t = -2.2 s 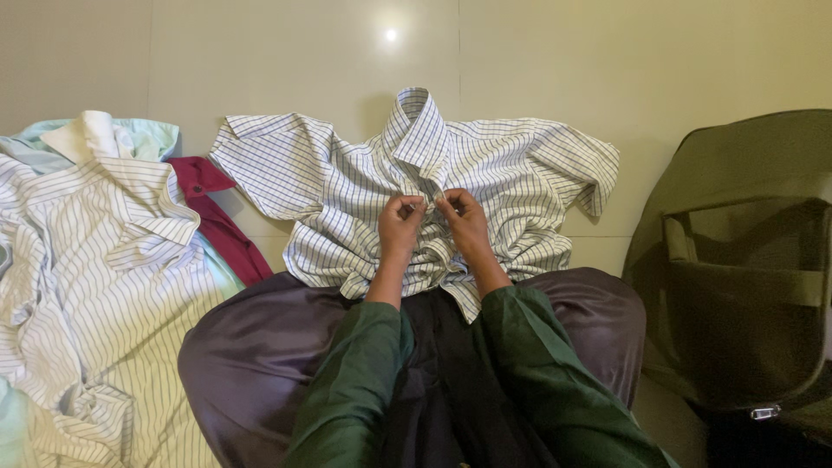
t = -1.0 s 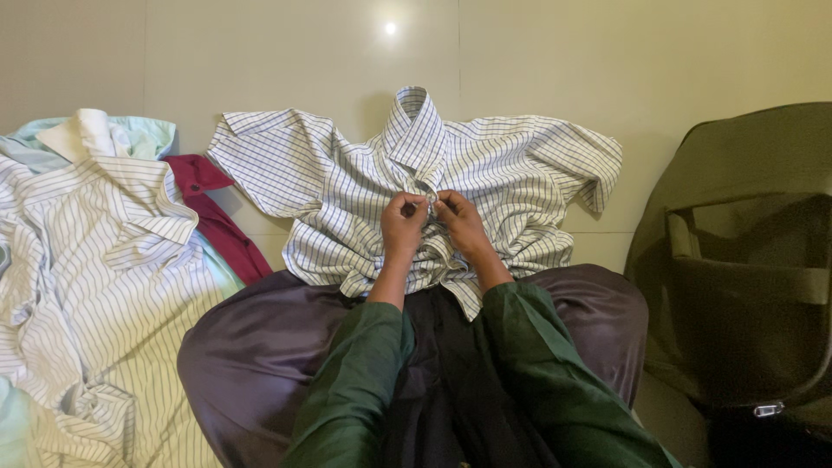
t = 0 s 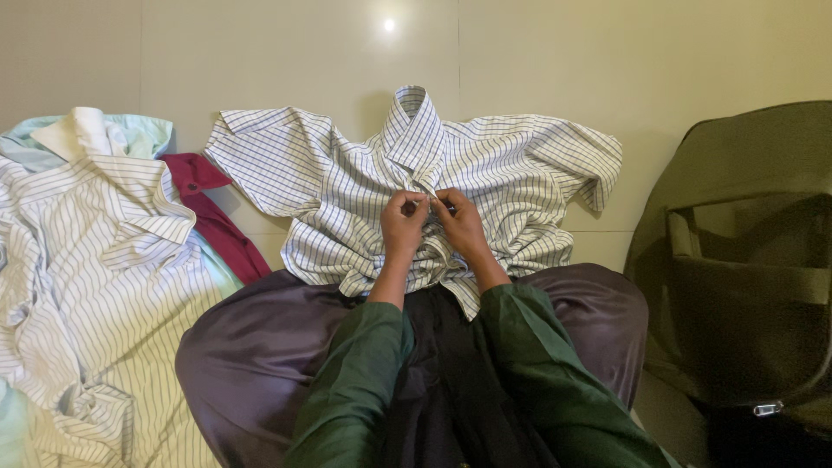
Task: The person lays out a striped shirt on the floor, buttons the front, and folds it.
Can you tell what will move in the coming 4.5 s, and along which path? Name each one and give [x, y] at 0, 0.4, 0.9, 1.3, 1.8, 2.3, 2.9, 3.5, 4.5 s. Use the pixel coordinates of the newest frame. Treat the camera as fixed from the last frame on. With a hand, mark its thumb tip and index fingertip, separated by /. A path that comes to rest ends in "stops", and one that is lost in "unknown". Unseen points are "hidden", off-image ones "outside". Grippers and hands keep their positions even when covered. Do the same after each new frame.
left hand: [427, 199]/[424, 199] [422, 202]/[419, 200] [425, 200]/[422, 199] [423, 201]/[420, 200] [428, 202]/[424, 201] [428, 201]/[422, 205] [422, 202]/[418, 210] [425, 203]/[418, 208] [416, 215]/[408, 213]
right hand: [434, 202]/[433, 199] [432, 204]/[432, 202] [432, 202]/[436, 201] [431, 205]/[432, 204] [436, 205]/[433, 206] [431, 209]/[434, 202] [425, 210]/[431, 207] [436, 203]/[432, 207] [456, 192]/[465, 199]

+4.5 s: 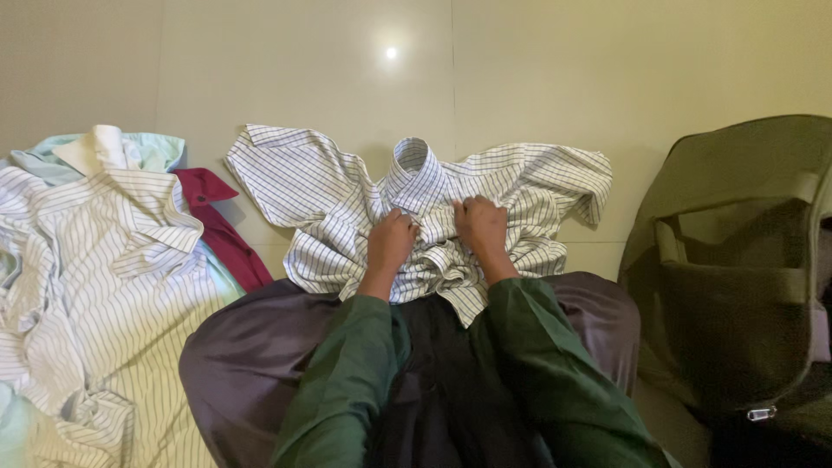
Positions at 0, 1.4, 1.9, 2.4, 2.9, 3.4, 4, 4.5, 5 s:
left hand: [416, 225]/[409, 224] [425, 224]/[423, 217] stops
right hand: [456, 203]/[466, 211] [437, 212]/[440, 209] [432, 214]/[437, 209] [433, 212]/[434, 210] [438, 204]/[440, 201] [432, 213]/[432, 209] [435, 213]/[432, 211] [438, 211]/[434, 215] [432, 221]/[433, 217]

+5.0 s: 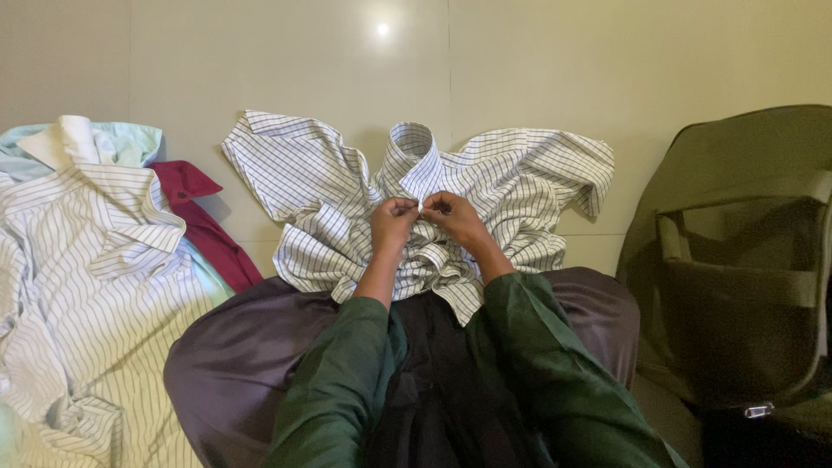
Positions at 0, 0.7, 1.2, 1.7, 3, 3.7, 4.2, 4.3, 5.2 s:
white short-sleeved shirt with dark stripes: [422, 216] [418, 213] [419, 214] [421, 215] [428, 214] [428, 229] stops
left hand: [417, 208]/[415, 204] [414, 204]/[412, 206] [418, 202]/[412, 201] [416, 206]/[412, 203] [399, 172]/[382, 162] [406, 251]/[404, 250] [416, 261]/[417, 245] [411, 258]/[410, 243] [411, 247]/[419, 238]
right hand: [424, 214]/[425, 209] [417, 215]/[425, 207] [423, 208]/[425, 209] [425, 208]/[427, 206] [449, 185]/[448, 182] [458, 249]/[463, 224] [473, 238]/[470, 231] [474, 239]/[469, 232] [498, 226]/[488, 205]

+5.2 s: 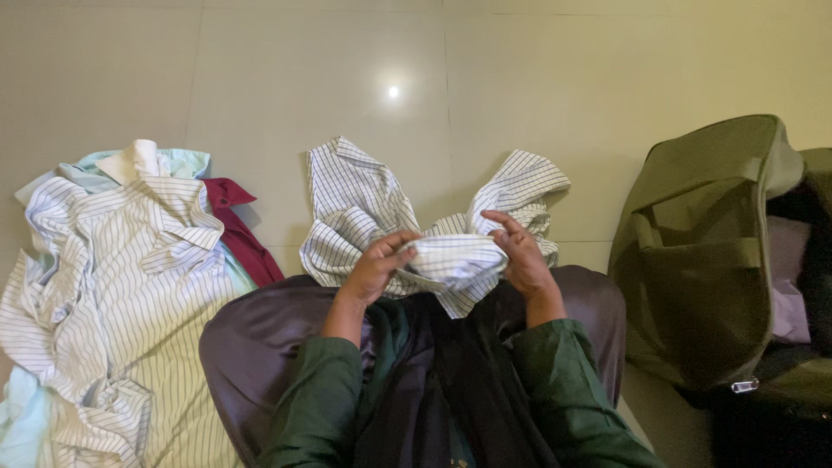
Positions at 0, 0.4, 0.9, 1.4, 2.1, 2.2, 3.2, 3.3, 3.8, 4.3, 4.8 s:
left hand: [413, 251]/[421, 244] [393, 235]/[397, 209] [388, 236]/[387, 212] [403, 251]/[399, 211] [409, 244]/[409, 249] [410, 243]/[408, 248] [432, 263]/[433, 248] [431, 262]/[430, 254] [421, 250]/[426, 248] [438, 268]/[426, 247] [413, 261]/[415, 229]
right hand: [492, 233]/[484, 215] [489, 232]/[480, 216] [474, 229]/[463, 234] [457, 243]/[473, 231] [478, 242]/[488, 218] [468, 247]/[470, 227] [475, 238]/[481, 234] [477, 238]/[484, 235] [493, 228]/[500, 226] [491, 232]/[497, 228] [488, 240]/[486, 226]

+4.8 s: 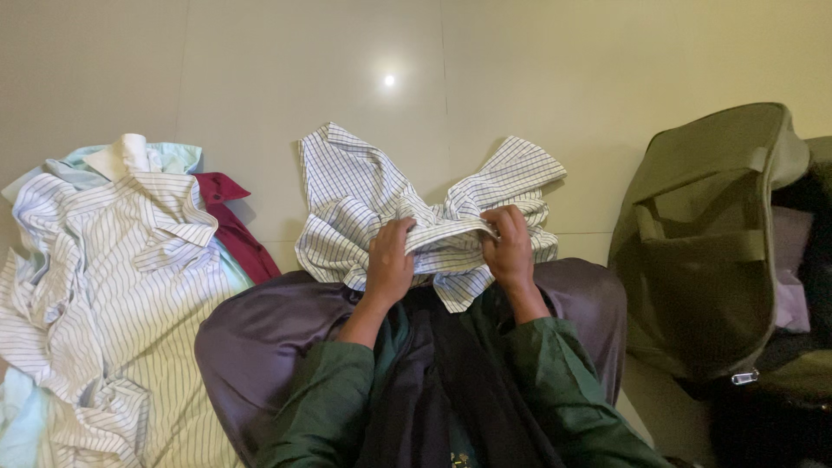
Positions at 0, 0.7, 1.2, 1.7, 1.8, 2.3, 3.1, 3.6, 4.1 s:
left hand: [409, 253]/[412, 220] [414, 255]/[412, 227] [415, 254]/[418, 220] [411, 248]/[415, 215] [418, 251]/[420, 216] [437, 255]/[444, 236] [373, 219]/[367, 207] [416, 243]/[421, 224] [417, 249]/[428, 212]
right hand: [486, 230]/[484, 216] [455, 241]/[443, 218] [473, 234]/[448, 203] [486, 228]/[481, 197] [492, 226]/[489, 196] [461, 248]/[446, 212] [473, 250]/[462, 206] [438, 254]/[432, 217] [466, 245]/[448, 212]

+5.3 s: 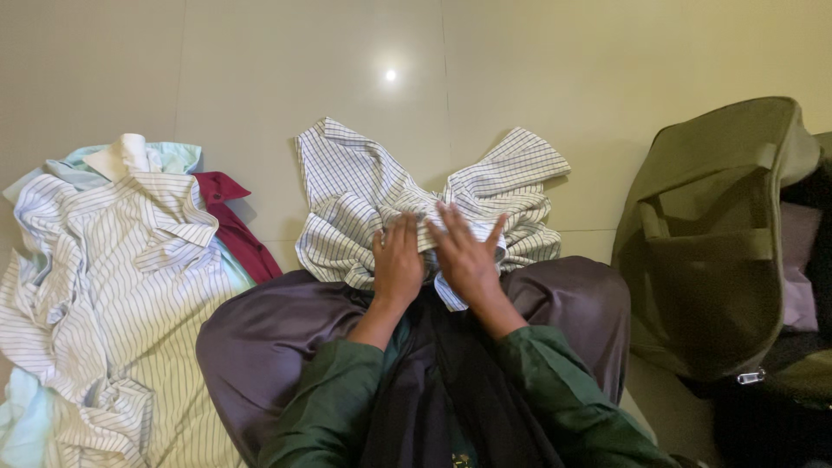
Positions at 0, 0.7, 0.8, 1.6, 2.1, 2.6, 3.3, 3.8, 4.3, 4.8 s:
left hand: [419, 248]/[410, 215] [418, 242]/[416, 208] [410, 240]/[409, 205] [440, 252]/[442, 234] [422, 238]/[425, 232] [380, 225]/[380, 216] [379, 223]/[372, 208] [391, 224]/[391, 217] [370, 219]/[365, 211] [430, 246]/[439, 216]
right hand: [441, 245]/[428, 218] [479, 238]/[465, 197] [492, 236]/[480, 192] [454, 238]/[452, 205] [467, 242]/[459, 198] [468, 242]/[460, 200] [472, 233]/[484, 228] [467, 243]/[468, 221] [448, 247]/[458, 226] [438, 250]/[440, 245]

